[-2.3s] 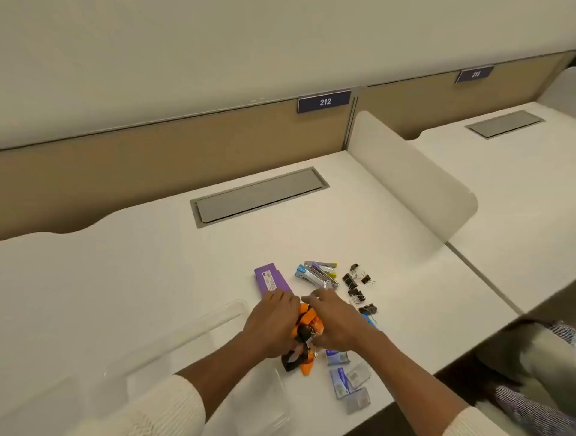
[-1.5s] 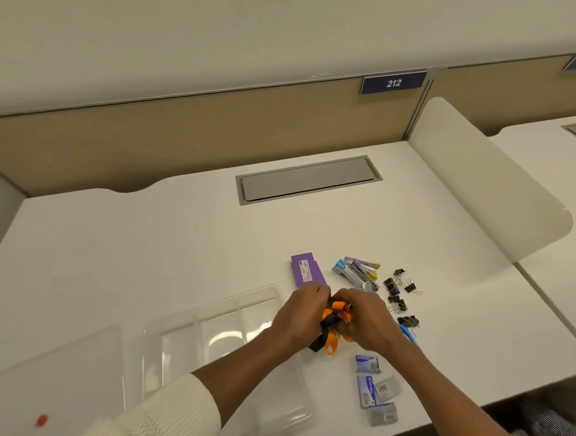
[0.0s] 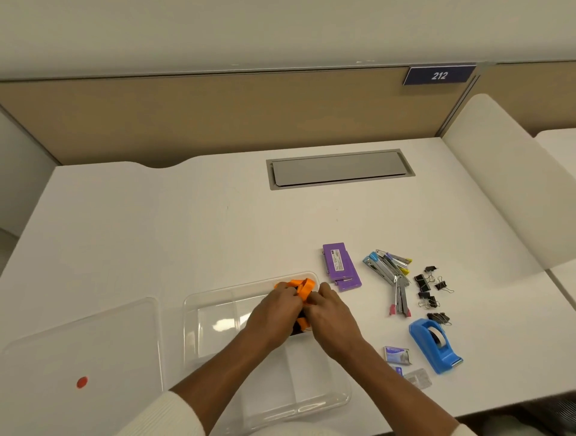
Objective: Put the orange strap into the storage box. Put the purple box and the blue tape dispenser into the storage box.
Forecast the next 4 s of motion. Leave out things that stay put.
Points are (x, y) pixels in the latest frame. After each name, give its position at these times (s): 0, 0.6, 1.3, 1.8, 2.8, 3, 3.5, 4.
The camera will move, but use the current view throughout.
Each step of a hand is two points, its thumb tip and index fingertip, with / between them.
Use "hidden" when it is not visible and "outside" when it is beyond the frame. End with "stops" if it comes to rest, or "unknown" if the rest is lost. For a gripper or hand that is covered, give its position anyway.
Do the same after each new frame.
orange and black strap: (301, 301) (303, 304) (307, 312) stops
purple box: (341, 265) (341, 265) (350, 270) (354, 275) (339, 270) (334, 267) (342, 270) (340, 246)
blue tape dispenser: (435, 344) (435, 344) (431, 336) (428, 338) (425, 335) (421, 331) (411, 322) (379, 312)
left hand: (301, 315)/(305, 298) (296, 314)/(299, 303) (353, 284)/(344, 249) (358, 287)/(357, 250) (341, 289)/(332, 245) (338, 290)/(326, 249) (340, 287)/(343, 255) (341, 272)/(339, 227)
right hand: (302, 331)/(300, 315) (308, 335)/(293, 318) (426, 344)/(444, 321) (429, 356)/(447, 332) (419, 349)/(443, 327) (416, 346)/(439, 324) (407, 338)/(427, 313) (370, 325)/(393, 298)

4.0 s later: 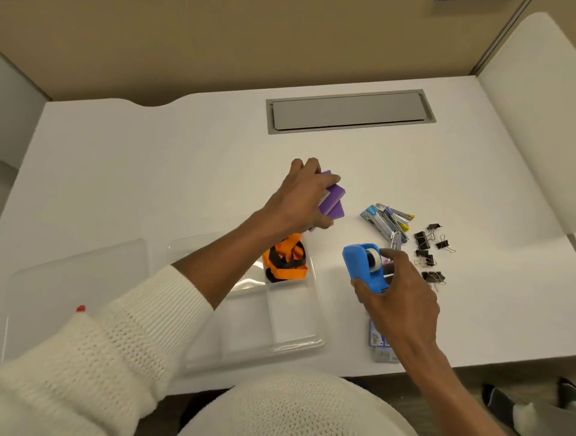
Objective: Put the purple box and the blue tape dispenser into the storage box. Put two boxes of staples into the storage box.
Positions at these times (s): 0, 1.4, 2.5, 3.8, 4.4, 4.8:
purple box: (330, 196) (255, 263) hidden (248, 263) stops
blue tape dispenser: (366, 267) (288, 304) (289, 301) (293, 312) stops
small staple boxes: (376, 334) (376, 334) (376, 334) (378, 334) (378, 322) (285, 307)
small staple boxes: (385, 353) (385, 353) (385, 353) (412, 343) (410, 323) (349, 290)
left hand: (328, 224)/(331, 174) (261, 277)/(251, 233) (268, 258)/(253, 253) (380, 342)/(390, 307) (384, 336)/(382, 309) (299, 330)/(291, 304)
right hand: (353, 278)/(381, 253) (276, 315)/(298, 285) (286, 318)/(301, 297) (389, 346)/(407, 333) (393, 324)/(412, 314) (330, 293)/(345, 280)

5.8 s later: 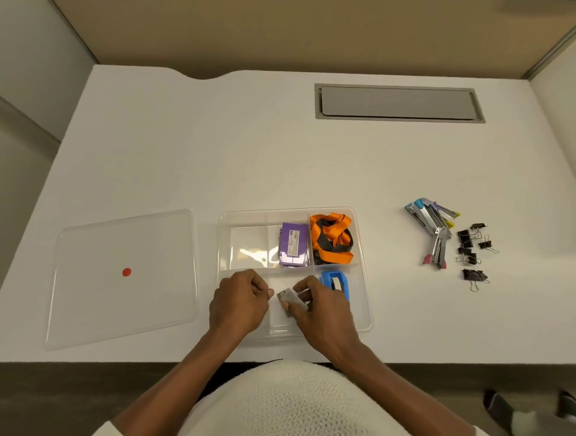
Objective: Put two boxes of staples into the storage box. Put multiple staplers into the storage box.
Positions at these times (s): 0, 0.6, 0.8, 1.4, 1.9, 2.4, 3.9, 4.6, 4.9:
bunch of small metal staplers: (431, 214) (431, 214) (431, 214) (431, 214) (431, 214) (442, 222) (337, 188) (256, 250) (258, 247)
pink-tipped metal stapler: (437, 248) (437, 248) (437, 248) (437, 248) (437, 248) (442, 238) (402, 257) (317, 260) (321, 265)
left hand: (272, 288)/(265, 291) (274, 287)/(265, 295) (274, 287)/(264, 296) (305, 271)/(287, 259) (412, 236)/(405, 222) (423, 235)/(455, 206) (347, 191)/(334, 192) (261, 237)/(244, 237) (265, 239)/(239, 222)
right hand: (287, 297)/(295, 289) (289, 318)/(291, 300) (282, 310)/(280, 301) (344, 275)/(344, 273) (432, 253)/(456, 249) (430, 246)/(450, 239) (392, 250)/(412, 237) (306, 260)/(327, 238) (309, 264)/(330, 243)

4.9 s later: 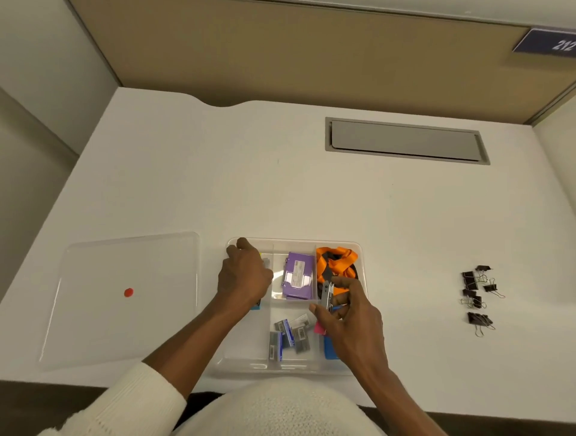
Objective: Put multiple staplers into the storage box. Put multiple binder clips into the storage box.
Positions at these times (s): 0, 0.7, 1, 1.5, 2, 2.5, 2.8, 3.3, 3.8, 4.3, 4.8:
pink-tipped metal stapler: (325, 302) (320, 299) (316, 303) (263, 270) (238, 274) stops
bunch of black binder clips: (480, 279) (480, 279) (480, 279) (480, 279) (480, 279) (480, 279) (480, 279) (480, 282) (467, 290) (453, 289) (426, 264)
bunch of black binder clips: (478, 314) (478, 314) (478, 314) (478, 314) (478, 314) (478, 314) (478, 314) (479, 308) (481, 303) (467, 301) (454, 299)
left hand: (270, 268)/(245, 249) (270, 258)/(259, 256) (261, 252)/(257, 252) (225, 273)/(221, 277) (217, 281)/(221, 282) (284, 280)/(260, 268) (408, 294)/(384, 277) (457, 284)/(498, 258) (469, 288)/(476, 282) (460, 292)/(462, 289) (436, 274)/(436, 261)
right hand: (313, 300)/(335, 279) (310, 298)/(331, 278) (305, 302)/(324, 280) (249, 270)/(268, 248) (237, 266)/(244, 261) (386, 313)/(389, 308) (452, 325)/(492, 325) (461, 296)/(517, 294) (476, 299)/(488, 298) (462, 302)/(470, 293) (451, 303)/(453, 296)

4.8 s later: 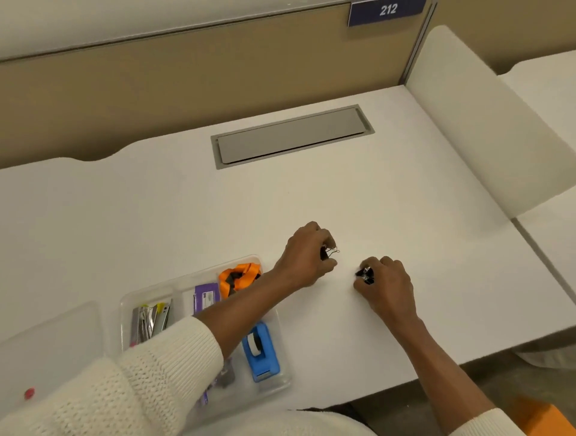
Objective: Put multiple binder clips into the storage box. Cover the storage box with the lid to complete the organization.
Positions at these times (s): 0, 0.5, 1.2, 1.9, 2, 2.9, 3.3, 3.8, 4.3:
bunch of black binder clips: (327, 252) (181, 319) (169, 389) (175, 394) stops
bunch of black binder clips: (365, 274) (279, 283) (181, 364) (172, 371) (171, 374) (190, 360) stops
clear plastic lid with red dot: (34, 382) (34, 382) (34, 382) (34, 382) (34, 382) (33, 394) (26, 396) (107, 346) (207, 339)
left hand: (331, 260)/(329, 247) (190, 329)/(177, 315) (157, 404)/(146, 381) (130, 398)/(118, 398) (128, 397)/(117, 397) outside outside (39, 375)/(13, 380) (148, 372)/(124, 361)
right hand: (361, 280)/(363, 273) (252, 299)/(253, 286) (131, 380)/(145, 361) (159, 406)/(150, 387) (161, 412)/(151, 394) (53, 396)/(80, 342) outside/(54, 337) (94, 345)/(137, 293) (223, 345)/(248, 301)

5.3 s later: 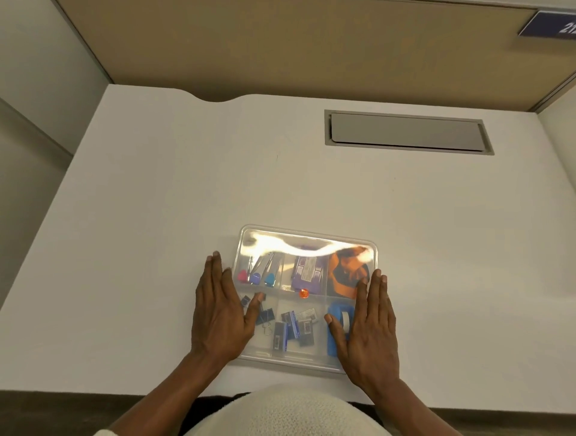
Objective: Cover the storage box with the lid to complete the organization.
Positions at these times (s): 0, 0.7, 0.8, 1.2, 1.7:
left hand: (260, 294)/(229, 263) (285, 296)/(254, 239) (286, 297)/(253, 239) (286, 293)/(254, 239) (281, 295)/(250, 253)
right hand: (333, 314)/(368, 280) (318, 288)/(353, 244) (318, 289)/(353, 244) (319, 289)/(349, 244) (317, 289)/(348, 246)

